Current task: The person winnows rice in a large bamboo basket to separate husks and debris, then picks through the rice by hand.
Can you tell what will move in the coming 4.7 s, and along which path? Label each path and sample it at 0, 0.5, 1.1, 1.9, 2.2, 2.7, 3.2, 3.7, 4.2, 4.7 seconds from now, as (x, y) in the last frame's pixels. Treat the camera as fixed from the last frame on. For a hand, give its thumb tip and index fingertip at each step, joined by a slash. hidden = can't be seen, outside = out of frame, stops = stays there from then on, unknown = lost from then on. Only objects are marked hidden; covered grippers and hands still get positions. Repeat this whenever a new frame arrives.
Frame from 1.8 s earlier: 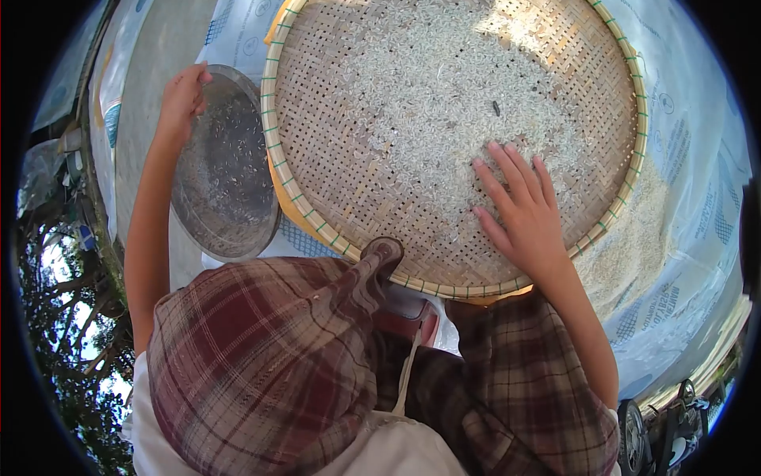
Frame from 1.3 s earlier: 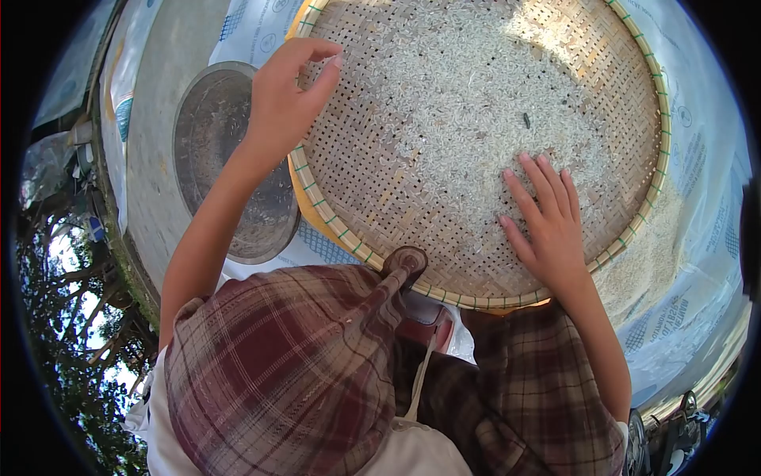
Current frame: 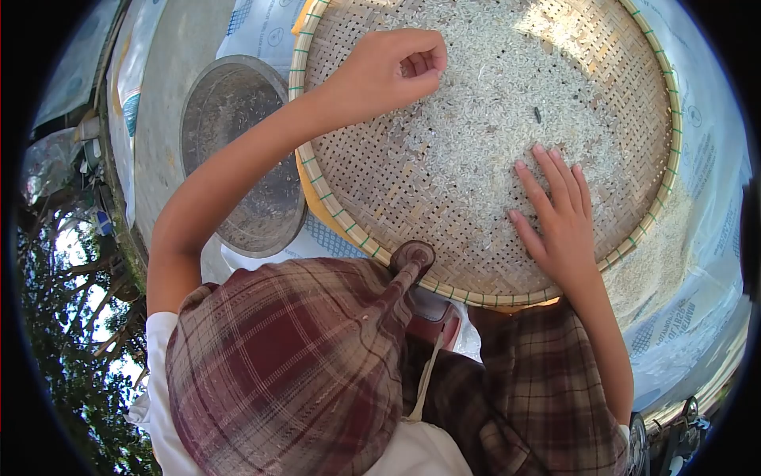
round woven bamboo winnowing basket: (485, 121) (485, 121) (485, 121) (485, 121) (485, 121) (485, 121) (485, 121) (499, 107) (518, 120) (484, 86)
left hand: (435, 77)/(431, 70) (450, 90)/(448, 81) (453, 88)/(453, 78) (260, 64)/(260, 61) (219, 147)/(224, 145) (369, 55)/(355, 50) (490, 161)/(516, 114) (314, 86)/(300, 77) (310, 72)/(309, 59) (288, 63)/(284, 55)

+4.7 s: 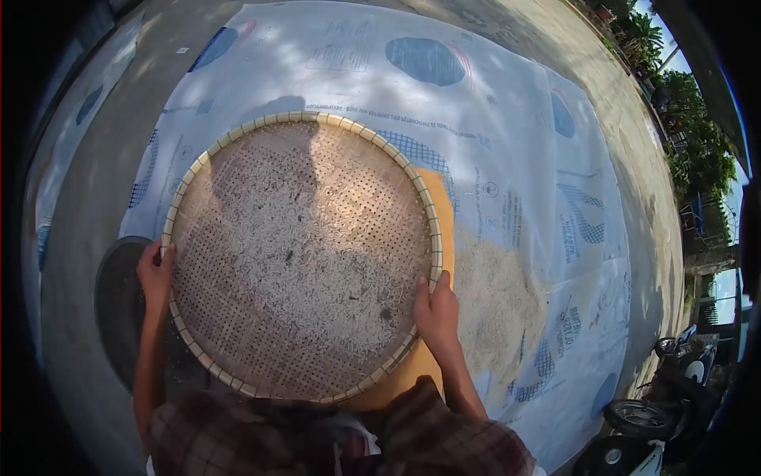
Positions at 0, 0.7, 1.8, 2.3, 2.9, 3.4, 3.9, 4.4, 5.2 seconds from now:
round woven bamboo winnowing basket: (302, 256) (342, 280) (330, 281) stops
left hand: (175, 250)/(172, 242) (205, 267)/(201, 255) (366, 245)/(369, 234) (371, 240)/(371, 235) (372, 261)/(378, 258) (371, 269)/(369, 264) (370, 248)/(370, 246) (363, 248)/(372, 250) (129, 276)/(135, 271)
right hand: (436, 280)/(446, 283) (464, 286)/(470, 288) unknown

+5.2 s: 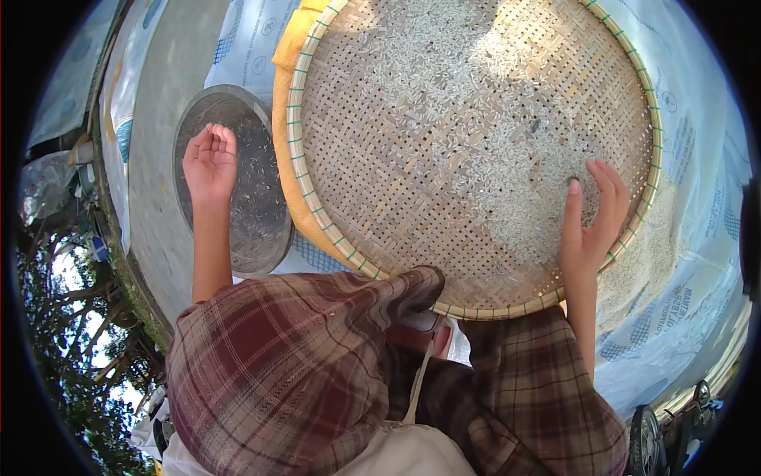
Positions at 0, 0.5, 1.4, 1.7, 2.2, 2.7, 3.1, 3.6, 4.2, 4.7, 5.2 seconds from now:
left hand: (204, 133)/(212, 124) (270, 73)/(262, 53) (289, 98)/(277, 84) (307, 103)/(281, 84) (413, 191)/(422, 180) (393, 163)/(396, 152) (288, 121)/(283, 106) (476, 186)/(482, 180) (479, 165)/(484, 158) (528, 198)/(534, 190) (532, 194)/(534, 185)
right hand: (575, 185)/(592, 161) (548, 169)/(576, 129) (625, 194)/(668, 175) (626, 208)/(646, 211) (616, 216)/(622, 237) (617, 214)/(624, 231) (616, 214)/(637, 220) (542, 201)/(549, 189) (556, 203)/(560, 200) (569, 202)/(577, 194) (568, 205)/(572, 188)

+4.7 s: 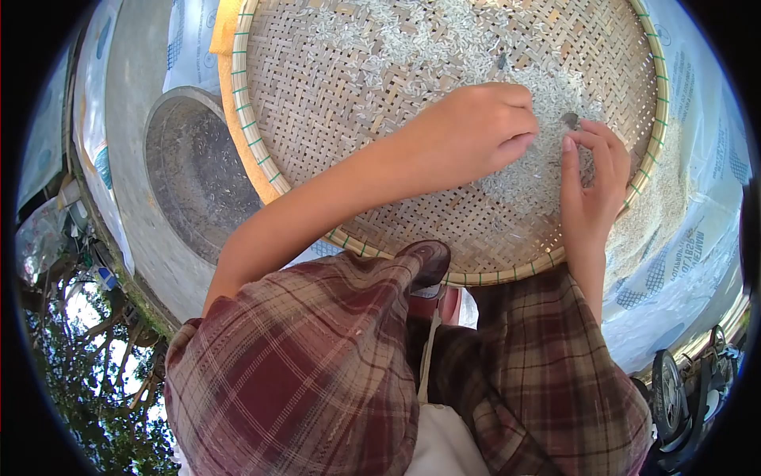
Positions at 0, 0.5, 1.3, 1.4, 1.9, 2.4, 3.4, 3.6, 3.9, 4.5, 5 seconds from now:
left hand: (520, 143)/(526, 133) (523, 137)/(525, 126) (483, 121)/(486, 113) (480, 126)/(482, 119) (439, 100)/(439, 96) (199, 168)/(193, 163) (359, 101)/(365, 90) (355, 92)/(353, 84) (343, 83)/(351, 65) (191, 144)/(185, 137) (357, 7)/outside
right hand: (569, 143)/(578, 133) (568, 147)/(572, 127) (560, 136)/(567, 123) (555, 136)/(564, 120) (532, 144)/(547, 119) (507, 152)/(523, 108) unknown

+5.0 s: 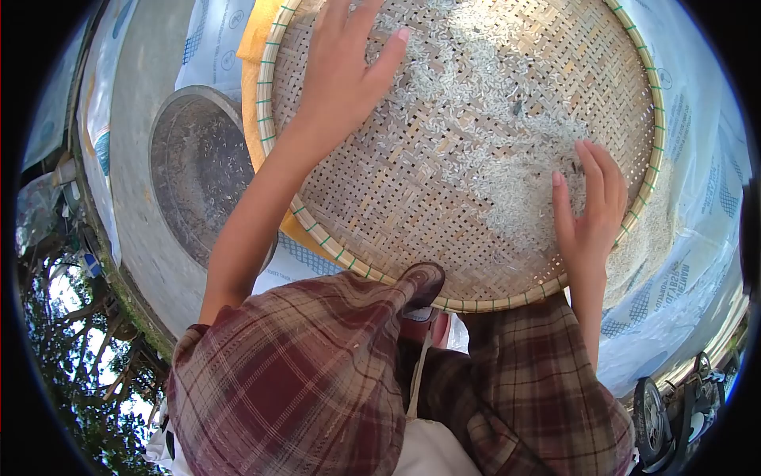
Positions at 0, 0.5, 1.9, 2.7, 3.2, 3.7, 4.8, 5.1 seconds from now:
left hand: (395, 40)/outside (464, 153)/(484, 120) (560, 156)/(565, 146) (564, 162)/(567, 152) (563, 144)/(568, 131) (563, 149)/(570, 142) (552, 125)/(584, 128) (558, 140)/(561, 137)
right hand: (554, 178)/(572, 146) (572, 180)/(595, 145) (586, 176)/(592, 171) (582, 164)/(586, 152) (581, 158)/(588, 149) (587, 169)/(592, 160) (568, 179)/(576, 156) (571, 181)/(576, 164)

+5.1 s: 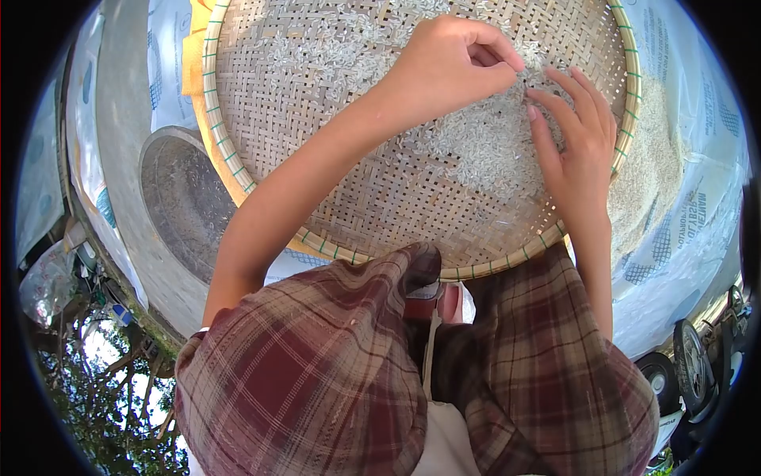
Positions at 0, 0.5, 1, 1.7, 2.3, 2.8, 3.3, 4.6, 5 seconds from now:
left hand: (505, 72)/(509, 68) (493, 51)/(501, 57) (517, 92)/(513, 82) (513, 88)/(513, 75) (513, 89)/(506, 79) (512, 101)/(519, 92) (510, 107)/(517, 96) (491, 95)/(484, 86) (474, 95)/(472, 85)
right hand: (536, 114)/(538, 94) (539, 107)/(541, 89) (537, 101)/(538, 93) (533, 96)/(539, 89) (531, 94)/(539, 90) (538, 96)/(543, 93) (538, 96)/(543, 85) (545, 95)/(551, 92) (556, 93)/(559, 91)

